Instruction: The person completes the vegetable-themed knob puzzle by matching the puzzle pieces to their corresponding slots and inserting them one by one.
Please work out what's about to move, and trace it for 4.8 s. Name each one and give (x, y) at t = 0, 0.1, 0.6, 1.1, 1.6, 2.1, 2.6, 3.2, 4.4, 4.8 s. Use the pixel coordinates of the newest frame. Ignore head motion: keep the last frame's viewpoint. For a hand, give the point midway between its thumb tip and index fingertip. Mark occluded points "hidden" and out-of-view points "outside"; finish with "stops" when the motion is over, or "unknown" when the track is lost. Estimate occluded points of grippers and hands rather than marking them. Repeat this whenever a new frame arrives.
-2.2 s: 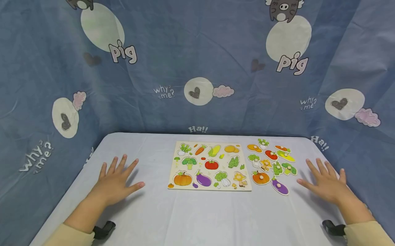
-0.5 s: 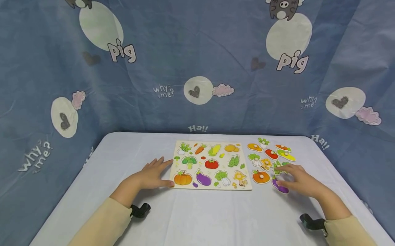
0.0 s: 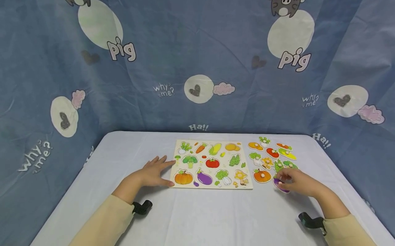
purple eggplant puzzle piece: (281, 184) (281, 184) (281, 184) (282, 183) (270, 179) (250, 175) (230, 174) (208, 177) (203, 178) (204, 178)
right hand: (270, 183) (270, 185) (271, 184) (273, 182) (261, 178) (243, 174) (223, 173) (202, 176) (197, 177) (200, 176)

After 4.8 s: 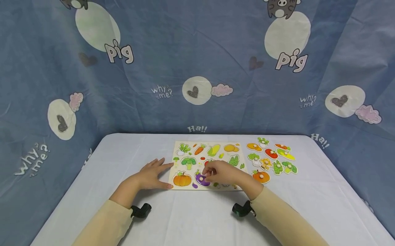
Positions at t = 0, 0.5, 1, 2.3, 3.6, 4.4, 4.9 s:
orange pumpkin puzzle piece: (261, 177) hidden hidden (259, 177) (258, 176) (234, 175) (214, 176)
right hand: (199, 177) (213, 174) (236, 173) (253, 177) (251, 176) (229, 174) (209, 176)

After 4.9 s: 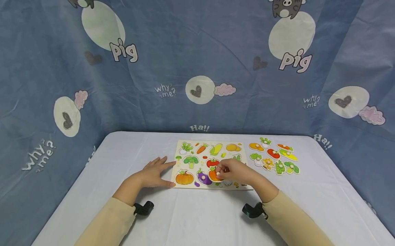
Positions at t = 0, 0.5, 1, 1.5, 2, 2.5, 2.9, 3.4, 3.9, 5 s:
orange pumpkin puzzle piece: (217, 175) (196, 177) (186, 177) stops
right hand: (211, 175) (191, 177) (181, 177) (178, 178) (179, 179) (178, 179) (178, 179) (178, 177) (197, 167) (245, 155)

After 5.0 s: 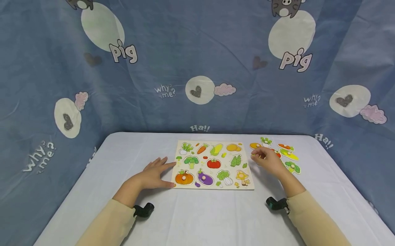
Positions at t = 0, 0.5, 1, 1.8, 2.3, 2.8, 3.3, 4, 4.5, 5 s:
green and white cabbage puzzle piece: (257, 159) (257, 159) (258, 159) (256, 159) (251, 161) (240, 170) (229, 176) (225, 177) stops
right hand: (246, 155) (250, 157) (250, 159) (249, 159) (245, 162) (235, 169) (224, 176) (219, 178) stops

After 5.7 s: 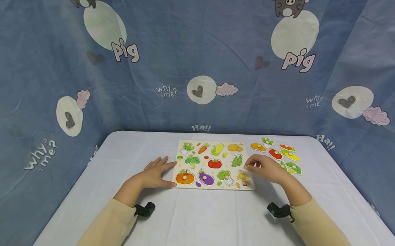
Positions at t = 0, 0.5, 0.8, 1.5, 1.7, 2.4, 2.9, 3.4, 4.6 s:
yellow-orange mushroom puzzle piece: (270, 164) (270, 164) (270, 164) (269, 164) (269, 164) (269, 165) (266, 166) (257, 171) (243, 178)
right hand: (240, 167) (255, 165) (261, 165) (264, 164) (264, 164) (262, 164) (258, 164) (249, 169) (235, 177)

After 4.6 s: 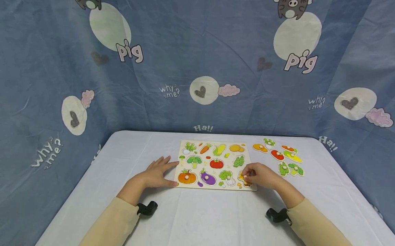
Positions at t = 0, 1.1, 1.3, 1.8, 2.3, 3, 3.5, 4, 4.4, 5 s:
green pea pods puzzle piece: hidden hidden hidden hidden hidden (283, 169) (284, 169) (284, 169) (281, 169) (266, 165)
right hand: (237, 177) (237, 177) (239, 175) (254, 170) (267, 170) (277, 169) (276, 168) (276, 168) (273, 169) (258, 164)

